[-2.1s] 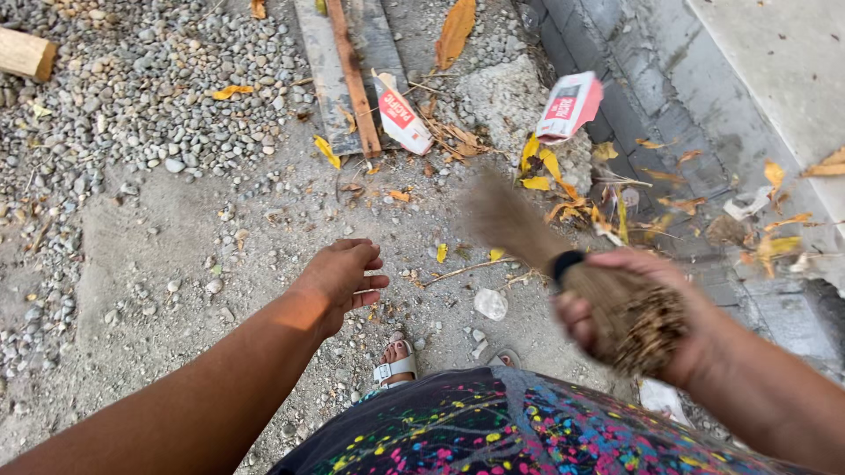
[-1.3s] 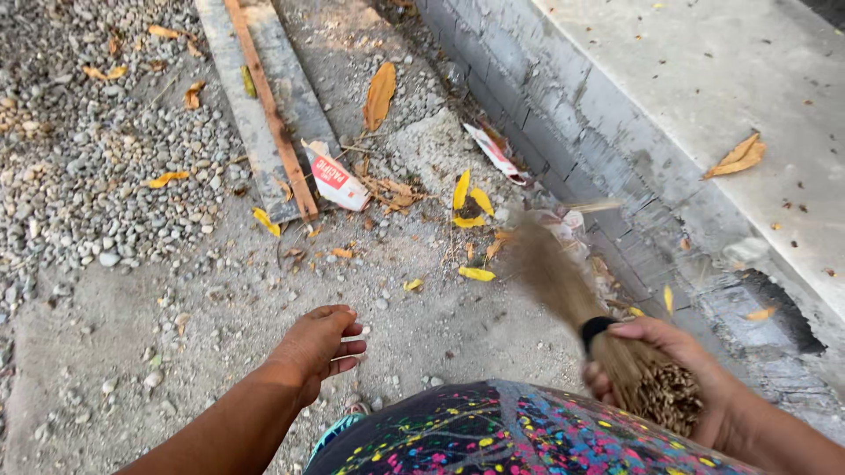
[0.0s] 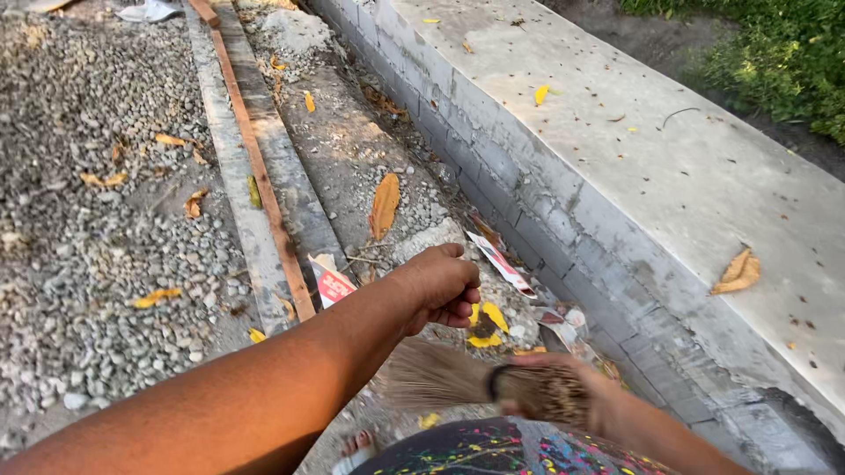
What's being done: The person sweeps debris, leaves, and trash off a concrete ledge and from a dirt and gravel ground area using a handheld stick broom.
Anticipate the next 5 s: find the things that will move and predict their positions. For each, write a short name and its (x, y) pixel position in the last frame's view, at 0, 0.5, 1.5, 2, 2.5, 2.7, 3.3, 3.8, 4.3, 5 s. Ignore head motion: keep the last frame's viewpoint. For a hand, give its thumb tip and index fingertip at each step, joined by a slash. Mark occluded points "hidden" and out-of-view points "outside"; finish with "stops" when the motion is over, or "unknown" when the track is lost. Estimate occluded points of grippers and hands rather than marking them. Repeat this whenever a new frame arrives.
stick broom with black band: (491, 383) (558, 284) (441, 278) (370, 256) (409, 277) (397, 283) (361, 279) (472, 301) (468, 349) (587, 426)
white and red Pacific wrapper: (331, 282) (331, 282) (294, 234) (305, 245) (305, 245) (305, 245) (335, 155) hidden hidden hidden
left hand: (475, 283)/(461, 249) (398, 239)/(396, 240) (265, 342)/(274, 348) (233, 353)/(244, 356) (260, 329)/(269, 333) (285, 314)/(294, 316) (303, 310)/(311, 312) (301, 318)/(308, 318) (330, 334)/(339, 337) (383, 374)/(390, 371)
right hand: (525, 360)/(513, 381) (572, 278)/(551, 293) (471, 257)/(452, 296) (380, 259)/(387, 281) (413, 271)/(403, 285) (409, 278)/(401, 300) (359, 313)/(368, 324) (482, 290)/(473, 297) (507, 342)/(487, 361) (636, 414)/(616, 438)

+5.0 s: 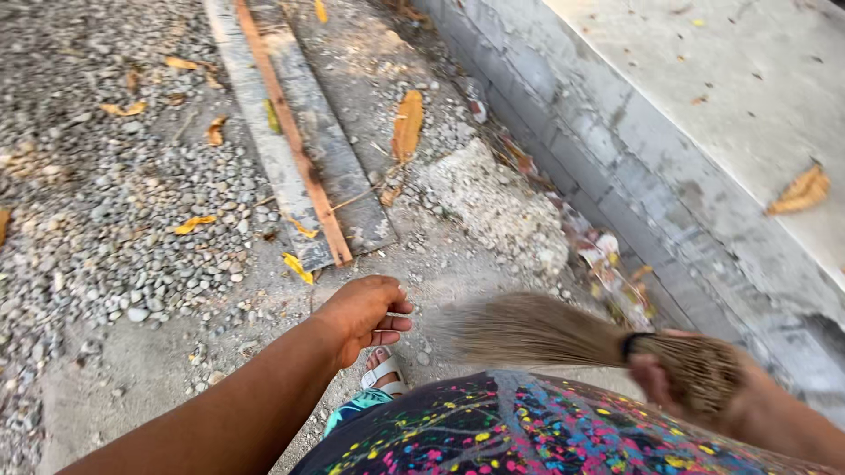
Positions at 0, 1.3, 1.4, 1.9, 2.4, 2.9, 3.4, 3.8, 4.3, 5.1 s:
stick broom with black band: (607, 343) (304, 110) (338, 104) (439, 43) (450, 2) (400, 4) outside outside outside outside
large orange leaf: (407, 125) (407, 125) (407, 125) (431, 51) hidden hidden hidden hidden hidden hidden
left hand: (402, 293)/(409, 291) (212, 188)/(222, 194) (228, 171)/(237, 178) (328, 107)/(331, 113) (339, 72)/(342, 82) (312, 37)/(311, 51) (265, 13)/(268, 27) outside outside outside
right hand: (660, 333)/(636, 355) (328, 99)/(313, 139) (362, 84)/(345, 118) (455, 31)/(449, 58) outside/(449, 11) outside/(405, 7) outside outside outside outside

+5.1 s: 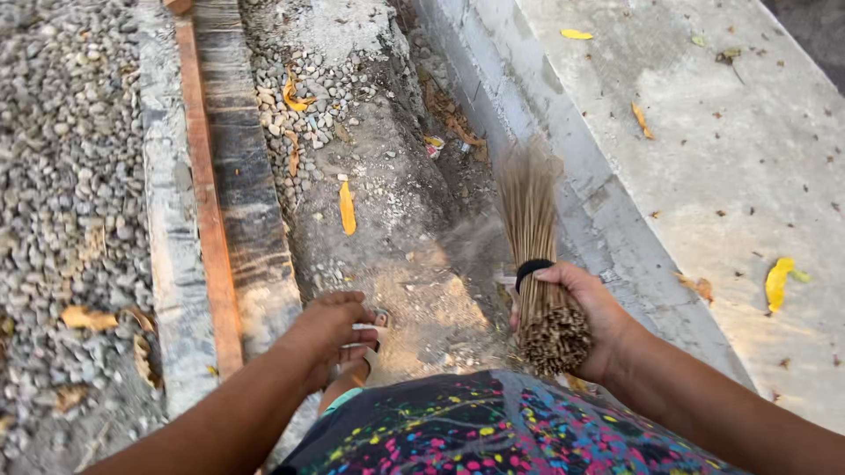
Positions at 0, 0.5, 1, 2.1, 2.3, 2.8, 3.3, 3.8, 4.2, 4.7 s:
stick broom with black band: (535, 264) (437, 193) outside outside outside outside hidden hidden hidden hidden
narrow yellow-orange leaf: (346, 207) (384, 142) (603, 192) hidden hidden hidden hidden hidden hidden hidden
left hand: (370, 313)/(364, 296) (310, 214)/(317, 211) (498, 231)/(499, 230) outside outside outside outside unknown
right hand: (543, 274)/(520, 293) (459, 188)/(442, 203) outside outside outside outside unknown

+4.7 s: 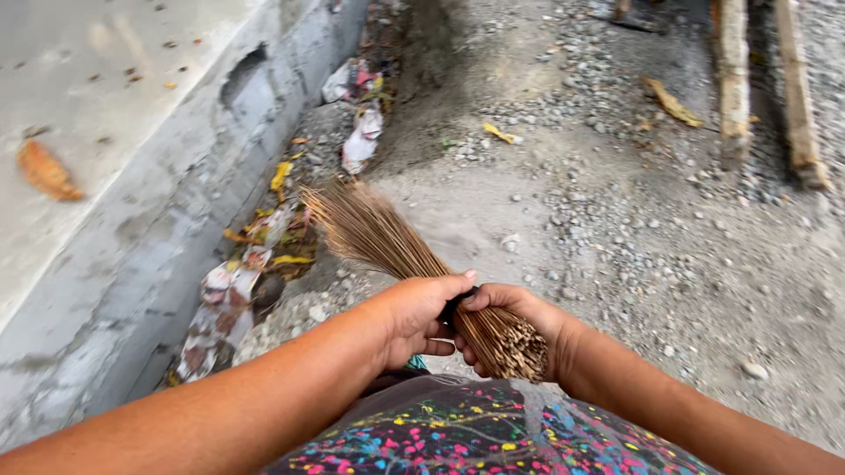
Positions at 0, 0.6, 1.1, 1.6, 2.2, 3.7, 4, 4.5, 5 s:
stick broom with black band: (438, 288) (580, 177) (491, 44) (523, 50) (622, 97) outside outside outside outside
small yellow leaf: (498, 133) (498, 133) (498, 133) (473, 120) (445, 105) (369, 162) stops
long dry yellowish leaf: (672, 103) (672, 103) (672, 103) (672, 103) (672, 103) (672, 103) (672, 103) outside outside
left hand: (475, 275)/(481, 303) (443, 146)/(446, 158) (480, 75)/(485, 91) (444, 48)/(445, 62) (526, 10)/(521, 30) outside outside outside outside
right hand: (473, 296)/(461, 324) (578, 155)/(567, 165) (507, 55)/(496, 84) (520, 37)/(517, 47) (671, 121)/(682, 138) outside outside outside outside

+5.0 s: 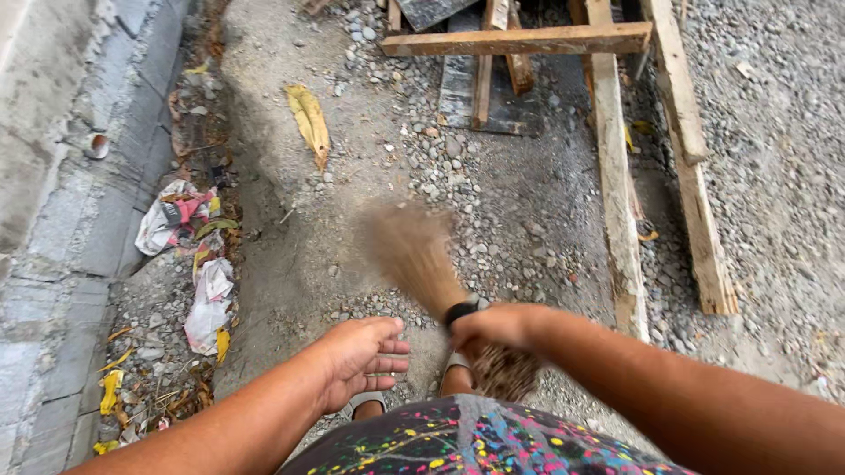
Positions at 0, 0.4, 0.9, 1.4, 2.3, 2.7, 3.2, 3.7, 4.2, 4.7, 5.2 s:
stick broom with black band: (452, 303) (537, 237) (275, 261) (442, 20) outside outside outside outside outside outside outside
left hand: (400, 328)/(404, 327) (385, 271)/(394, 277) (270, 297)/(285, 302) (343, 139)/(348, 146) outside outside outside outside outside outside outside
right hand: (453, 336)/(463, 350) (569, 260)/(545, 278) (309, 242)/(316, 279) (437, 6)/(438, 29) outside outside outside outside outside outside outside

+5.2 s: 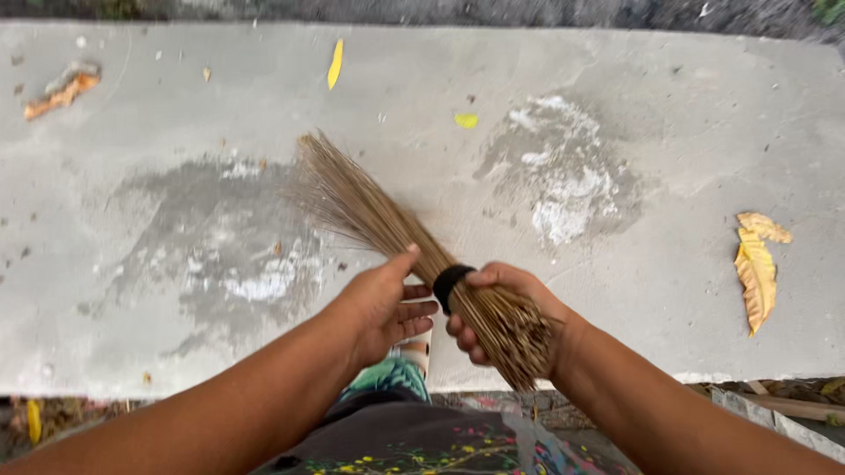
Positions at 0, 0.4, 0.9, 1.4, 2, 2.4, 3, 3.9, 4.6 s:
stick broom with black band: (438, 270) (798, 269) (808, 168) outside outside outside outside outside outside
broad ribbed yellow-tan leaf: (755, 280) (755, 280) (755, 280) (755, 280) outside outside stops
small curled tan leaf: (764, 227) (764, 227) (764, 227) (764, 227) (764, 227) (764, 227) outside hidden hidden
left hand: (411, 246)/(422, 267) (616, 179)/(609, 193) (768, 161)/(747, 179) outside outside/(836, 59) outside/(844, 29) outside outside outside
right hand: (476, 268)/(454, 297) outside/(790, 301) (843, 168)/(813, 191) outside outside outside outside outside outside

